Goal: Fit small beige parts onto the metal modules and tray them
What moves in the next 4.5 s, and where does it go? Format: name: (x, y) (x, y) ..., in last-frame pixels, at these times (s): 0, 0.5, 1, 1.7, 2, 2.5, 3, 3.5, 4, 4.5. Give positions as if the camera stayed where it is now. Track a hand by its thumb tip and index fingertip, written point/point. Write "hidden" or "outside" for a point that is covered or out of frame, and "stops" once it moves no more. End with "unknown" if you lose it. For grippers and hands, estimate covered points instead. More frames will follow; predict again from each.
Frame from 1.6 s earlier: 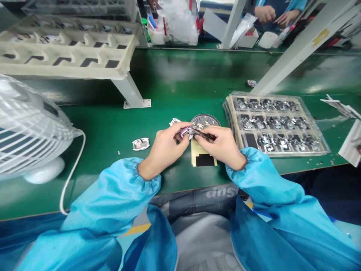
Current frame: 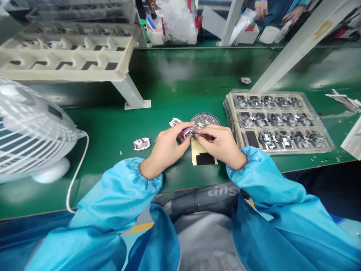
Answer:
black tweezers: (205, 135) (204, 135) (208, 131) (205, 126) (206, 124) (206, 123) (204, 128) (208, 127) (207, 128) (204, 129)
pink and silver module housing: (188, 132) (188, 133) (182, 129) (194, 130) (197, 128) (202, 129) (200, 132) (198, 132) (190, 133) (190, 131)
left hand: (188, 136)/(193, 125) (188, 137)/(193, 126) (190, 132)/(188, 120) (186, 123)/(190, 121) (195, 134)/(194, 119) (195, 136)/(196, 122) (198, 136)/(195, 124) (198, 135)/(194, 129) (191, 133)/(193, 129) (185, 129)/(188, 124)
right hand: (197, 136)/(194, 135) (198, 136)/(195, 135) (200, 132)/(195, 129) (195, 132)/(201, 140) (198, 128)/(207, 137) (198, 128)/(207, 137) (194, 137)/(197, 131) (193, 135)/(199, 133) (195, 131)/(196, 132) (198, 131)/(198, 131)

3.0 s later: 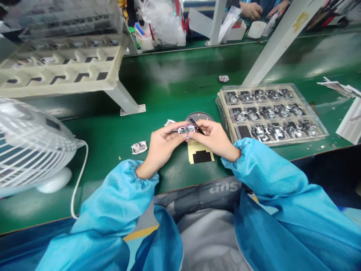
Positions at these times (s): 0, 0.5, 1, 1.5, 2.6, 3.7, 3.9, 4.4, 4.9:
black tweezers: (196, 126) (200, 125) (199, 127) (197, 128) (212, 143) (215, 143) (215, 144) (215, 144) (217, 146)
pink and silver module housing: (186, 131) (185, 131) (179, 132) (180, 129) (139, 102) stops
pink and silver module housing: (170, 123) (170, 123) (170, 123) hidden (175, 128) (189, 146) stops
left hand: (191, 135)/(188, 124) (191, 134)/(188, 129) (184, 133)/(187, 128) (179, 130)/(181, 125) (180, 133)/(178, 123) (192, 145)/(189, 141) (192, 146)/(189, 141) (192, 144)/(189, 141) (194, 140)/(191, 139)
right hand: (187, 137)/(190, 131) (185, 135)/(193, 132) (188, 131)/(189, 131) (191, 130)/(192, 130) (201, 148)/(203, 144) (203, 147)/(203, 143) (203, 147)/(202, 144) (203, 147)/(202, 143) (205, 148)/(205, 145)

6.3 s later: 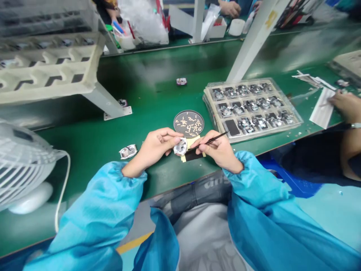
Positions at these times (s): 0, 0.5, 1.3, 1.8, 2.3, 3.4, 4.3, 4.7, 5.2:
black tweezers: (208, 142) (245, 103) (191, 121) (188, 132) (194, 175) (196, 114) (183, 125) (186, 120) (185, 118)
pink and silver module housing: (180, 147) (171, 137) (168, 136) (166, 141) (166, 140) (162, 137) (168, 130) (171, 127) (171, 126)
black and silver metal insert: (237, 108) (242, 106) (182, 123) (174, 130) (172, 128) (169, 124) (167, 128) (169, 125) (170, 126)
left hand: (184, 139)/(183, 138) (182, 136)/(176, 129) (170, 126)/(174, 130) (170, 126)/(168, 135) (170, 125)/(168, 136) (163, 122)/(165, 132) (157, 122)/(167, 119) (172, 133)/(169, 116) (173, 133)/(171, 119)
right hand: (199, 149)/(204, 146) (238, 106)/(240, 104) (177, 131)/(180, 127) (174, 142)/(177, 132) (171, 162)/(186, 161) (175, 118)/(180, 125) (168, 133)/(175, 135) (170, 127)/(181, 134) (170, 131)/(177, 124)

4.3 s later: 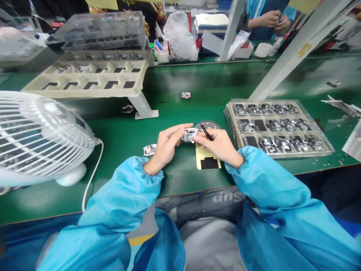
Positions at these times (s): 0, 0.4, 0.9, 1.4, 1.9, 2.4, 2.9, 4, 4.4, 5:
black tweezers: (206, 133) (210, 130) (209, 127) (208, 129) (207, 129) (205, 135) (202, 138) (206, 131) (208, 127) (224, 147)
pink and silver module housing: (190, 135) (193, 133) (194, 133) (196, 134) (193, 133) (189, 134) (189, 136) (187, 129) (180, 105) (180, 105)
pink and silver module housing: (186, 95) (186, 95) (186, 95) (186, 95) (186, 95) (186, 95) (186, 95) (186, 95) (170, 96) (199, 161)
left hand: (185, 128)/(192, 126) (195, 139)/(195, 123) (198, 140)/(196, 126) (199, 136)/(196, 133) (195, 135)/(193, 131) (190, 136)/(193, 133) (189, 137)/(193, 135) (187, 128)/(187, 129) (172, 96)/(162, 95) (199, 158)/(197, 141)
right hand: (193, 138)/(196, 142) (196, 134)/(202, 141) (194, 137)/(200, 132) (194, 136)/(197, 135) (194, 133)/(196, 127) (195, 135)/(195, 135) (193, 139)/(193, 137) (201, 131)/(202, 132) (205, 129)/(203, 129) (216, 151)/(218, 148)

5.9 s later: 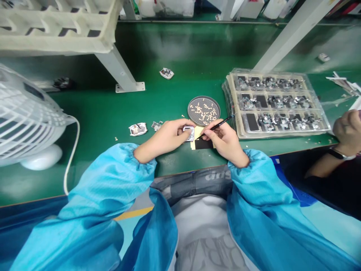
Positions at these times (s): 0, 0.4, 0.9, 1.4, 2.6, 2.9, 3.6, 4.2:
black tweezers: (214, 127) (220, 129) (220, 129) (219, 131) (260, 96) (252, 87) (192, 120) (183, 115)
pink and silver module housing: (188, 133) (191, 133) (191, 132) (192, 131) (191, 122) (178, 129) (165, 116) (153, 113)
black and silver metal insert: (247, 102) (247, 102) (247, 102) (247, 102) (248, 102) (240, 89) (189, 128) (180, 126)
left hand: (192, 132)/(196, 128) (192, 132)/(197, 128) (191, 132)/(196, 128) (193, 131)/(198, 127) (192, 127)/(191, 116) (191, 122)/(191, 119) (183, 110)/(179, 110) (171, 101)/(170, 114)
right hand: (205, 132)/(207, 130) (207, 131)/(207, 129) (206, 132)/(205, 128) (205, 134)/(207, 130) (247, 100)/(252, 98) (241, 89)/(246, 88) (185, 124)/(191, 123) (174, 119)/(180, 120)

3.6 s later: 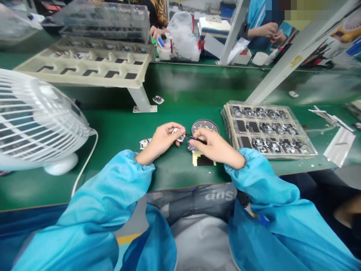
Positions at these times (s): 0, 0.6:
black tweezers: (196, 139) (189, 134)
pink and silver module housing: (179, 135) (169, 138)
black and silver metal insert: (193, 145) (185, 143)
left hand: (189, 130)/(185, 130) (180, 122)/(177, 133)
right hand: (190, 141)/(195, 141) (181, 137)/(186, 138)

